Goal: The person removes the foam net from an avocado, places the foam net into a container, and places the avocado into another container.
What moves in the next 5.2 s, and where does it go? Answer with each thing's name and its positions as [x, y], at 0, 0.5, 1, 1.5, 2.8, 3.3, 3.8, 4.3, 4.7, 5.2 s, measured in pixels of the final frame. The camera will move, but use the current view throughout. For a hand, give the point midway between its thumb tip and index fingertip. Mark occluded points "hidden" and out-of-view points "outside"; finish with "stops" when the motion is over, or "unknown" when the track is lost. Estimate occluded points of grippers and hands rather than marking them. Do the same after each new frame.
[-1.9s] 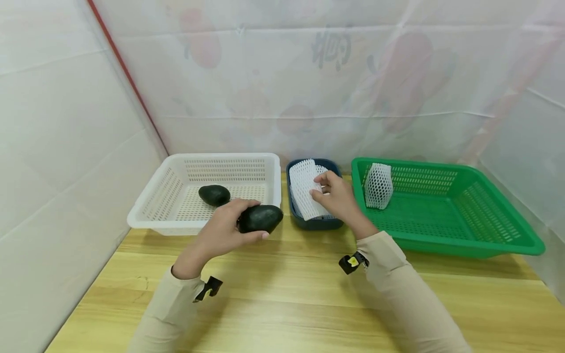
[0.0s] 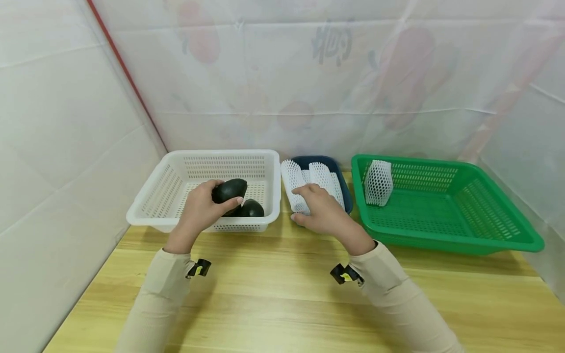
dark green avocado: [230, 191] [217, 193] [208, 182] stops
left hand: [233, 192] [228, 193] [236, 200] [264, 206] [300, 215] [313, 218] [322, 221] [329, 226] [336, 230] [344, 234]
right hand: [295, 205] [281, 218] [286, 217] [306, 212] [348, 190] [359, 184] [369, 177] [377, 173] [381, 169] [388, 166]

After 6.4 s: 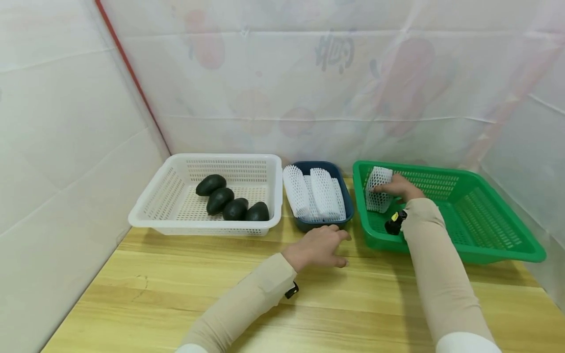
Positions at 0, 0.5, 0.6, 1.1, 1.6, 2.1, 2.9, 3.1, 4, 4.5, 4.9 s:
dark green avocado: [379, 190] [379, 192] [379, 192] [385, 184] [386, 185] [386, 186] [373, 188] [370, 191] [342, 211] [327, 228] [320, 241]
white foam net sleeve: [379, 189] [379, 191] [379, 191] [386, 183] [387, 184] [386, 185] [369, 187] [366, 190] [339, 211] [323, 227] [316, 240]
left hand: [354, 254] [355, 254] [356, 254] [356, 246] [355, 246] [342, 247] [316, 249] [313, 249] [296, 253] [287, 254] [279, 253]
right hand: [388, 183] [383, 189] [385, 189] [389, 179] [389, 178] [390, 182] [377, 188] [375, 190] [345, 212] [331, 230] [324, 241]

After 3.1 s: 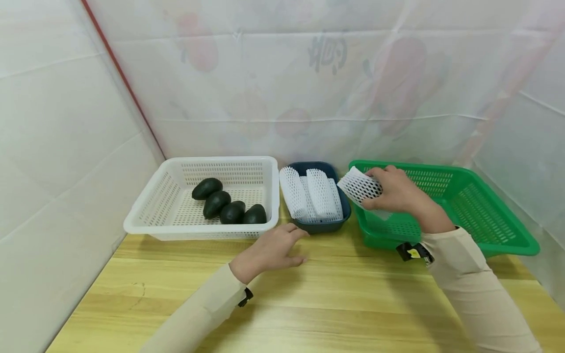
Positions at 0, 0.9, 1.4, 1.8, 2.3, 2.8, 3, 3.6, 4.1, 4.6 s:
dark green avocado: [366, 190] [340, 211] [326, 228] [318, 241] [314, 252] stops
white foam net sleeve: [363, 189] [337, 211] [323, 227] [315, 240] [310, 251] [308, 253] [310, 255] [312, 256] stops
left hand: [311, 250] [295, 255] [285, 256] [277, 255] [268, 255] [265, 257] [266, 257] [273, 258] [284, 255] [290, 257]
right hand: [371, 189] [343, 212] [329, 230] [322, 242] [316, 253] [314, 255] [316, 252] [322, 255] [333, 254] [339, 258]

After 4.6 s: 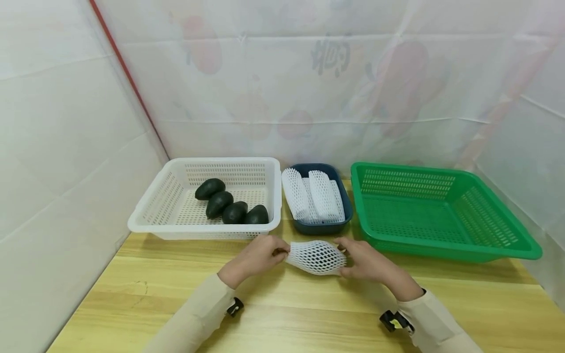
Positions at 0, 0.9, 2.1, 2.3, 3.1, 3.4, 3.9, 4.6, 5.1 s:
dark green avocado: [317, 257] [314, 257] [306, 256] [304, 256] [300, 258] [300, 256] [299, 257] [292, 256] [286, 257]
white foam net sleeve: [317, 257] [317, 257] [322, 257] [322, 257] [325, 258] [324, 257] [321, 259] [327, 257] [334, 259]
left hand: [291, 257] [298, 261] [298, 264] [299, 263] [296, 257] [301, 258] [304, 261] [297, 259] [288, 260]
right hand: [341, 259] [342, 261] [352, 258] [352, 258] [351, 256] [338, 255] [327, 259] [338, 255] [347, 257]

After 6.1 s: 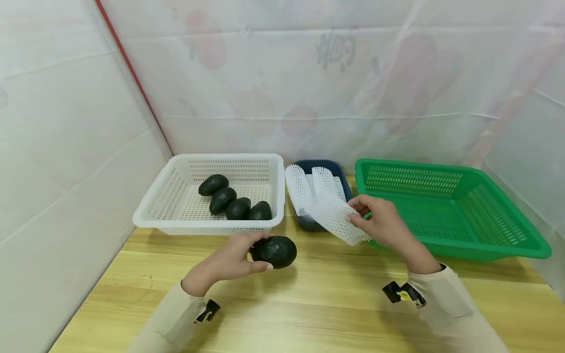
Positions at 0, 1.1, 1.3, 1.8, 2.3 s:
dark green avocado: [275, 252] [262, 233] [260, 231] [252, 221] [240, 211]
white foam net sleeve: [336, 217] [316, 185] [319, 184] [318, 184] [314, 181]
left hand: [277, 255] [262, 237] [260, 235] [251, 225] [239, 214]
right hand: [354, 216] [334, 178] [335, 179] [330, 183] [316, 193]

